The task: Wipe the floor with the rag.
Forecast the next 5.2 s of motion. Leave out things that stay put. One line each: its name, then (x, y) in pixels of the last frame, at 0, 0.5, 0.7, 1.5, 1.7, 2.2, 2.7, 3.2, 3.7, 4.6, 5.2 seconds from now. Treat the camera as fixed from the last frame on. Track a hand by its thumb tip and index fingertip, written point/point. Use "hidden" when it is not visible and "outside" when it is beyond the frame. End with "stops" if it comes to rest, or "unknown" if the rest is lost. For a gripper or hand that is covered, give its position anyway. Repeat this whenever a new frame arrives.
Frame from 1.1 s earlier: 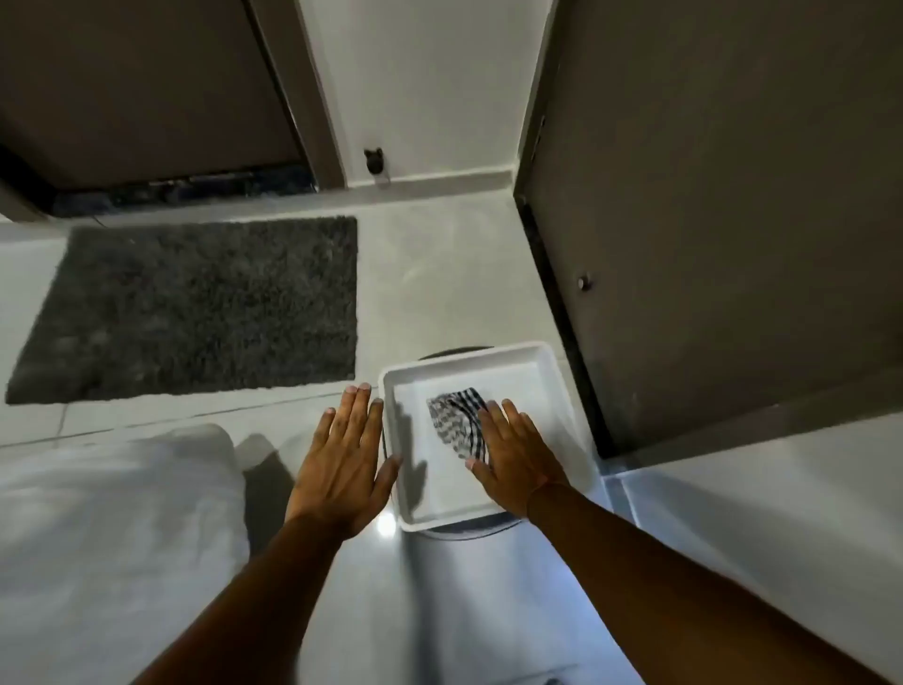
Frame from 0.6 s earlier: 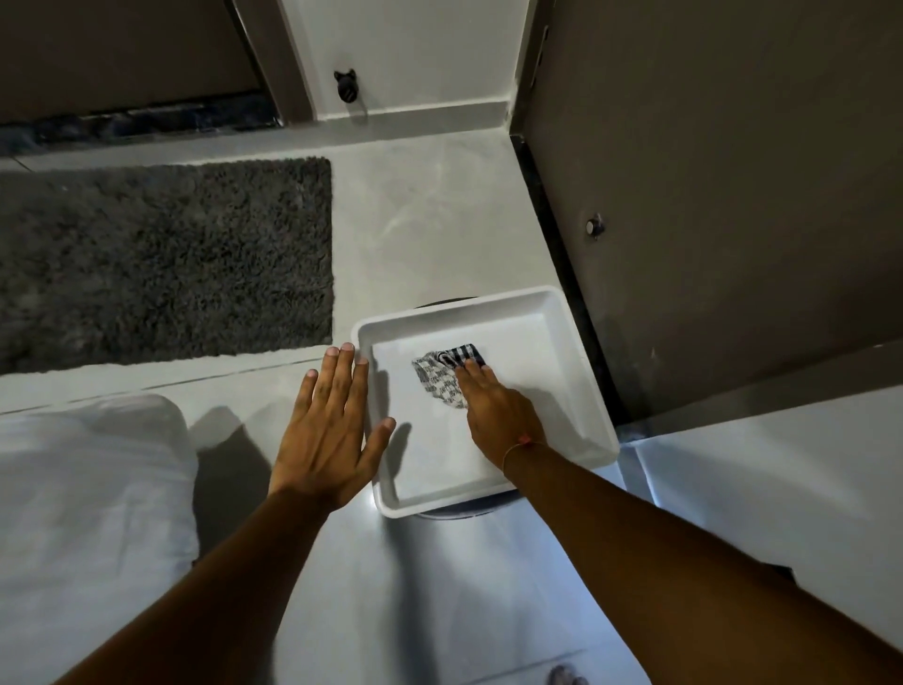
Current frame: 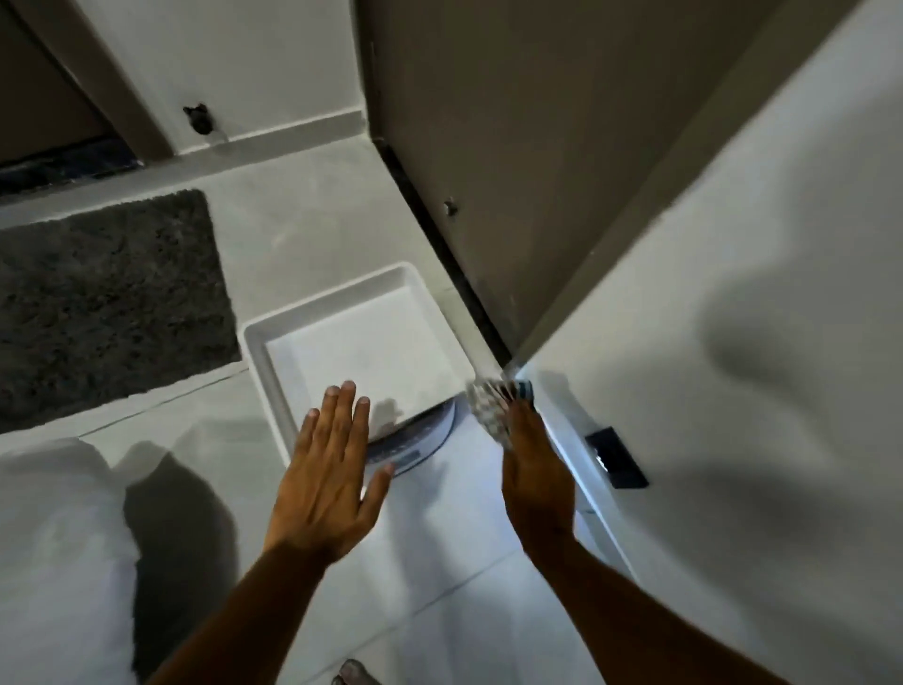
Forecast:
black and white checkered rag: (498, 405) (570, 533) (573, 537) (541, 470) (559, 502) (543, 479) (519, 435) (503, 409) (588, 560) (575, 535) (554, 497)
left hand: (390, 463)/(363, 397) (482, 539)/(469, 494) (476, 531)/(468, 491) (481, 510)/(462, 468) (480, 508)/(462, 466) (480, 508)/(462, 465) (479, 507)/(461, 464) (479, 509)/(461, 465) (495, 539)/(474, 486) (495, 542)/(472, 489) (486, 539)/(464, 484)
right hand: (508, 447)/(517, 404) (580, 571)/(580, 541) (562, 563)/(585, 542) (542, 502)/(546, 474) (555, 545)/(563, 510) (550, 511)/(550, 482) (529, 462)/(523, 434) (515, 438)/(510, 407) (586, 601)/(596, 571) (569, 572)/(579, 542) (566, 531)/(562, 503)

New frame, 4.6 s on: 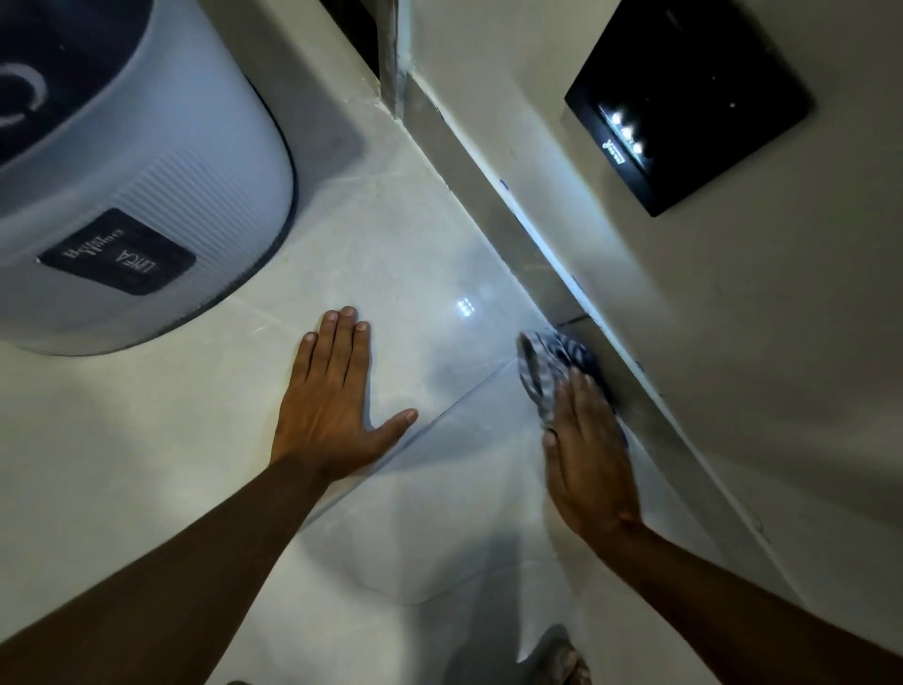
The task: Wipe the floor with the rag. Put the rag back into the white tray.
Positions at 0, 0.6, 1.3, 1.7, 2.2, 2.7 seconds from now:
black and white checkered rag: (556, 370) (512, 313) (451, 230) (478, 277) (531, 328) hidden
left hand: (412, 407)/(359, 323) (395, 405)/(344, 319) (388, 362)/(329, 284) (404, 374)/(347, 294) (424, 436)/(361, 326) unknown
right hand: (549, 431)/(563, 380) (538, 367)/(528, 323) (469, 289)/(457, 236) (518, 329)/(501, 284) (578, 402)/(546, 349) unknown

